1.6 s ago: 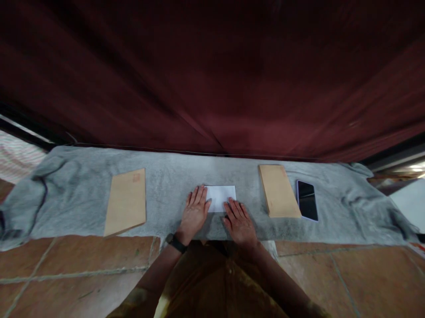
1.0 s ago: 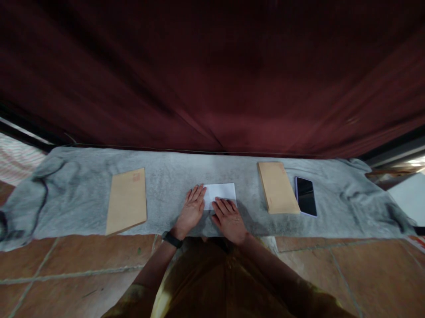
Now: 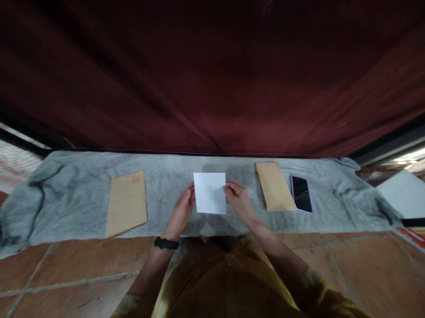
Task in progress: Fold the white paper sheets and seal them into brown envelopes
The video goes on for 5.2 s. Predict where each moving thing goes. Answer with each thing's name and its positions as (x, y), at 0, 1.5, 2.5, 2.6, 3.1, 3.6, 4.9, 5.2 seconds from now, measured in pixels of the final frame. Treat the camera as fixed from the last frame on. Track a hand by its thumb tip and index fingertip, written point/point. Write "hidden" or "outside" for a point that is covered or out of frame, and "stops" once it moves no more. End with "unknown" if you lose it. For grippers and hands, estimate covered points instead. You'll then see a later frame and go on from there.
folded white paper sheet: (211, 193) (220, 202) stops
left hand: (191, 191)/(196, 184) (228, 228)/(231, 210) (226, 230)/(225, 213) (228, 231)/(227, 213) (227, 231)/(227, 213) (227, 231)/(226, 213) (213, 233)/(211, 214) (214, 233)/(211, 212)
right hand: (223, 189)/(218, 191) (239, 207)/(238, 202) (232, 216)/(228, 206) (231, 212)/(227, 202) (232, 200)/(229, 190) (233, 212)/(231, 200) (240, 223)/(235, 209) (240, 223)/(235, 209)

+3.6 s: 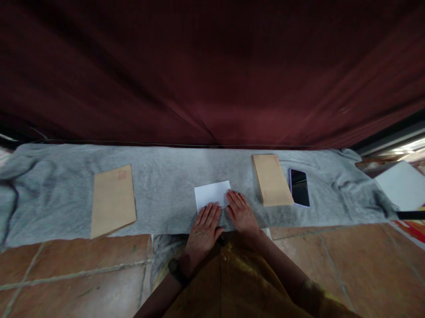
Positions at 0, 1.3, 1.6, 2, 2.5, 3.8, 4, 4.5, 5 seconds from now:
folded white paper sheet: (213, 197) (214, 197) (214, 198) (214, 197) (214, 197) (216, 193) (221, 182) (220, 194) (222, 196)
left hand: (222, 227)/(221, 209) (207, 231)/(204, 211) (208, 230)/(204, 209) (228, 231)/(227, 210) (229, 233)/(226, 212) (228, 219)/(224, 200) (229, 207)/(226, 192) (213, 199)/(213, 194) (210, 197)/(210, 196)
right hand: (228, 208)/(226, 195) (235, 219)/(230, 205) (235, 219)/(230, 205) (236, 220)/(231, 205) (229, 211)/(224, 199) (233, 193)/(230, 192) (235, 198)/(230, 193) (229, 209)/(222, 200) (241, 201)/(241, 192)

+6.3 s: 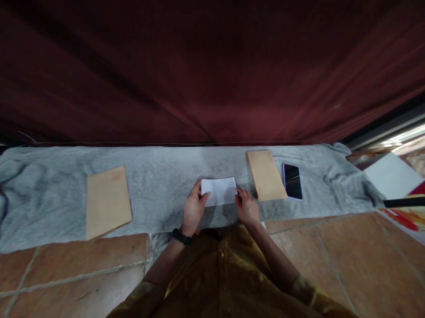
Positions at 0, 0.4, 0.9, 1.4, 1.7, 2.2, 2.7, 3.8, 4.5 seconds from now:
left hand: (208, 193)/(201, 181) (209, 194)/(202, 181) (208, 194)/(203, 184) (214, 217)/(215, 206) (213, 219)/(216, 209) (215, 219)/(215, 210) (214, 218)/(216, 210) (211, 218)/(211, 204) (215, 208)/(211, 192)
right hand: (238, 197)/(236, 190) (238, 197)/(237, 191) (219, 211)/(216, 199) (218, 213)/(215, 200) (211, 209)/(207, 198) (202, 197)/(199, 188) (210, 208)/(206, 197) (238, 215)/(233, 202) (230, 199)/(228, 187)

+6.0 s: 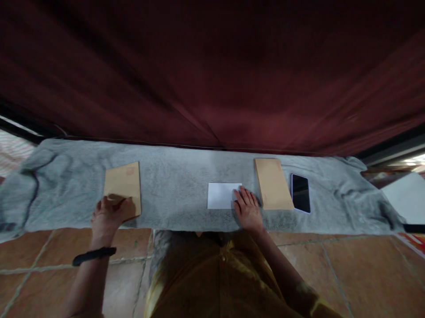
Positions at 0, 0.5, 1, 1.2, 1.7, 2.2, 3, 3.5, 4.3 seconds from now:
brown envelope with red stamp box: hidden (126, 193) (164, 186) (171, 187) (170, 188) (172, 187) (168, 196) (168, 200) (166, 202)

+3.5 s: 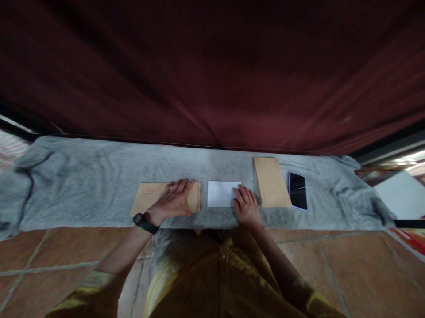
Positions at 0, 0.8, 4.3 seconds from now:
brown envelope with red stamp box: (167, 198) (166, 201) (178, 198)

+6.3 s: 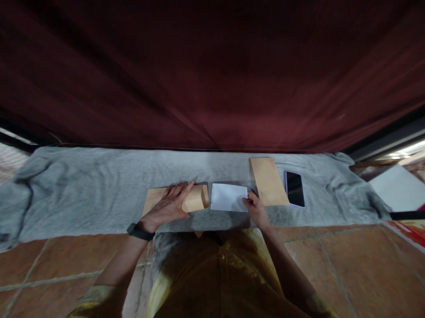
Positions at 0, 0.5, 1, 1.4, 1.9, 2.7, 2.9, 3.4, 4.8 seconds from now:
folded white paper sheet: (229, 197) (232, 197) (231, 201) (230, 199) (229, 199) (226, 198) (225, 199) (221, 197) (210, 197)
right hand: (244, 199)/(242, 198) (245, 198)/(246, 199) (245, 201)/(245, 201) (242, 200)/(241, 199) (242, 199)/(240, 199) (241, 201)/(237, 201) (240, 202)/(236, 202) (234, 198)/(234, 202) (214, 199)/(210, 199)

